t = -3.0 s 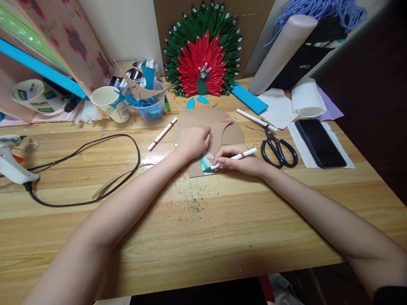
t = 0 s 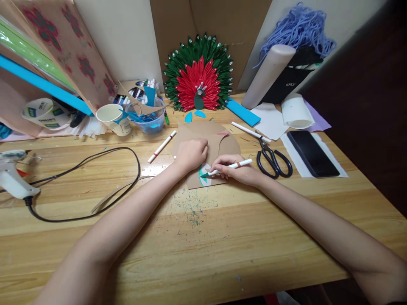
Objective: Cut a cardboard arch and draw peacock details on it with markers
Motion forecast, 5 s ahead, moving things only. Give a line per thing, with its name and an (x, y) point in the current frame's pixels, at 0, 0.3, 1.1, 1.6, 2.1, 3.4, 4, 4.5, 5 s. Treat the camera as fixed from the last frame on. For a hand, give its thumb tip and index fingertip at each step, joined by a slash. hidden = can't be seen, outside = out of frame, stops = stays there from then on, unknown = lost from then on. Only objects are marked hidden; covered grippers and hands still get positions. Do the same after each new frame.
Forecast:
white marker with green tip: (227, 168) (228, 169) (228, 169) (228, 167) (229, 169) (228, 172) stops
right hand: (213, 168)/(212, 173) (213, 169)/(212, 174) (212, 170)/(212, 175) (214, 167)/(212, 172) (213, 168)/(214, 176) (214, 177)/(211, 178) (217, 183)/(213, 182) stops

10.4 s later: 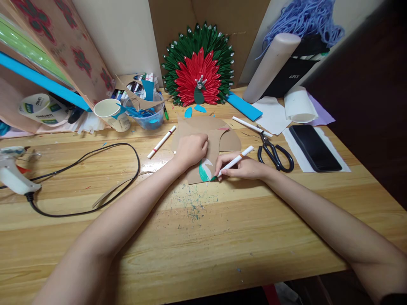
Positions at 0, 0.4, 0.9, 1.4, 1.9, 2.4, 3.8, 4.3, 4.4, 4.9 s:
right hand: (218, 174)/(216, 175) (218, 174)/(216, 175) (218, 175)/(215, 175) (219, 174)/(216, 174) (219, 174)/(217, 174) (220, 174)/(217, 174) (221, 174)/(219, 174) (220, 170)/(220, 169) (220, 169)/(220, 169) (217, 162)/(213, 162)

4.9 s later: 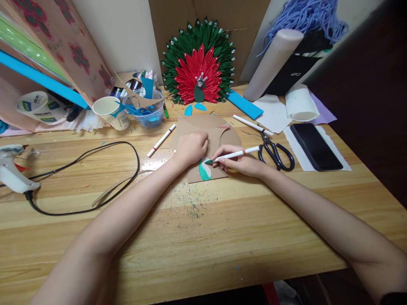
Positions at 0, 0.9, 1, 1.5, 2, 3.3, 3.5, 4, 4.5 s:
left hand: (204, 140)/(205, 145) (204, 140)/(205, 145) (204, 140)/(205, 145) (204, 140)/(204, 145) (205, 140)/(204, 145) (208, 135)/(213, 141) unknown
right hand: (217, 161)/(213, 161) (221, 166)/(218, 165) (222, 167)/(219, 166) (218, 165)/(214, 165) (217, 167)/(214, 168) (216, 162)/(210, 162) stops

